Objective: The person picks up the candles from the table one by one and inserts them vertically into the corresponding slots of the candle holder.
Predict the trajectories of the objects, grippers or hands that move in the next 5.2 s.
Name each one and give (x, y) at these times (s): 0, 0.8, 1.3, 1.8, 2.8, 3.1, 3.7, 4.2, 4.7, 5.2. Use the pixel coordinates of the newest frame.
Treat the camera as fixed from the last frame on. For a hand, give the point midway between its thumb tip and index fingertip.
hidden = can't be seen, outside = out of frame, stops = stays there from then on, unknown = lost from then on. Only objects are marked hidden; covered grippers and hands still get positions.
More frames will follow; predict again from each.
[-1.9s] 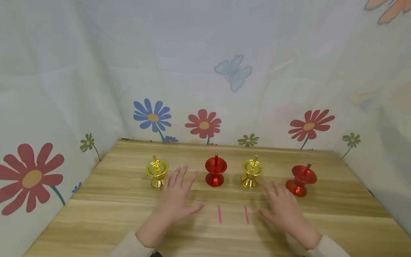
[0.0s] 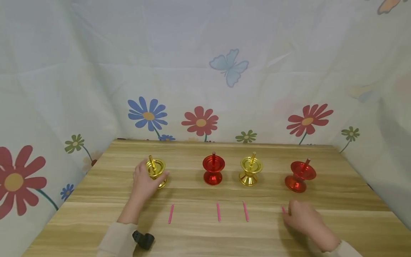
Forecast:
thin pink candle: (284, 212) (284, 213) (285, 207) (271, 193) (238, 181) (229, 178) (210, 172) (192, 166) (183, 164) (171, 156)
right hand: (281, 212) (283, 216) (280, 210) (264, 195) (231, 184) (223, 181) (204, 175) (186, 169) (177, 165) (166, 158)

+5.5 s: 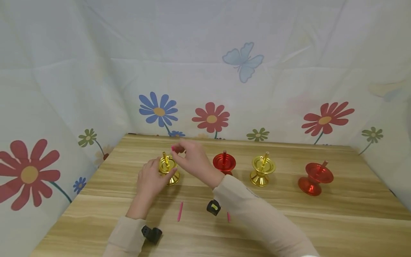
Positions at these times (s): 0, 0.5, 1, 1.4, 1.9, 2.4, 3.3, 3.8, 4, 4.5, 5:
thin pink candle: (174, 149) (170, 145) (164, 147) stops
left hand: (165, 163) (165, 163) (165, 163) (165, 163) (165, 163) (165, 162) (162, 161) (159, 158) (159, 159) (167, 165) (174, 177)
right hand: (168, 151) (165, 147) (160, 145) (159, 146) (159, 148) (159, 149) (166, 144) (176, 142) (180, 144) (194, 142) (203, 143)

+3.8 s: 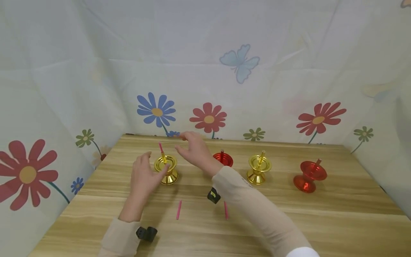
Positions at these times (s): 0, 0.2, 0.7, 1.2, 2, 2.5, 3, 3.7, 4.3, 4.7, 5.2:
thin pink candle: (179, 210) (179, 210) (179, 210) (179, 210) (179, 210) (179, 210) (178, 210) (178, 206) (177, 202) (179, 192) (186, 183)
left hand: (157, 158) (157, 158) (165, 165) (172, 176) (175, 189) (176, 199) (174, 204) (171, 207) (171, 205) (176, 194) (184, 185)
right hand: (174, 142) (179, 143) (192, 142) (201, 143) (213, 148) (216, 154) (217, 159) stops

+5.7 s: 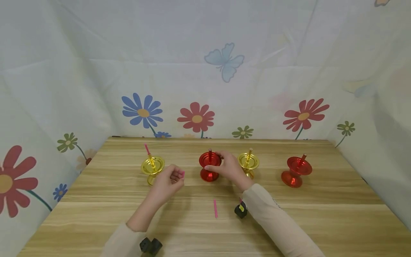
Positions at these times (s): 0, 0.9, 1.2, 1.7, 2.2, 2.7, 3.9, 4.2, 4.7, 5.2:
thin pink candle: (181, 174) (195, 157) (197, 153) (203, 145) (208, 142) stops
left hand: (180, 176) (195, 160) (198, 155) (203, 145) (206, 143) stops

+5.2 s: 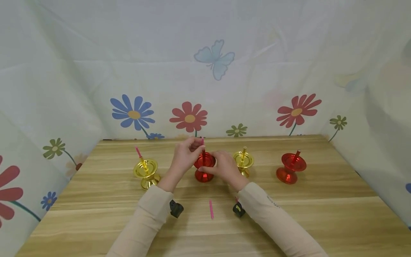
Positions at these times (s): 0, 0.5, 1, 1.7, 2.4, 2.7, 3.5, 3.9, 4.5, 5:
left hand: (201, 144) (201, 145) (201, 145) (200, 145) (194, 151) (200, 161) (205, 189) (206, 198) (206, 207) (202, 210)
right hand: (199, 164) (200, 164) (200, 163) (200, 162) (207, 156) (213, 154) (237, 153) (241, 155) (238, 157) (238, 158)

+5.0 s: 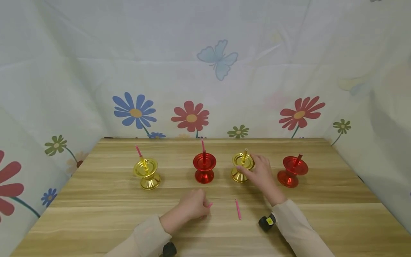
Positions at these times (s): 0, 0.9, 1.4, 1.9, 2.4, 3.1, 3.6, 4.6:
thin pink candle: (209, 206) (211, 202) (214, 194) (220, 181) (225, 172) (235, 154) (240, 145) (245, 143)
left hand: (201, 211) (205, 207) (210, 195) (216, 182) (223, 174) (232, 156) (237, 146) (240, 142)

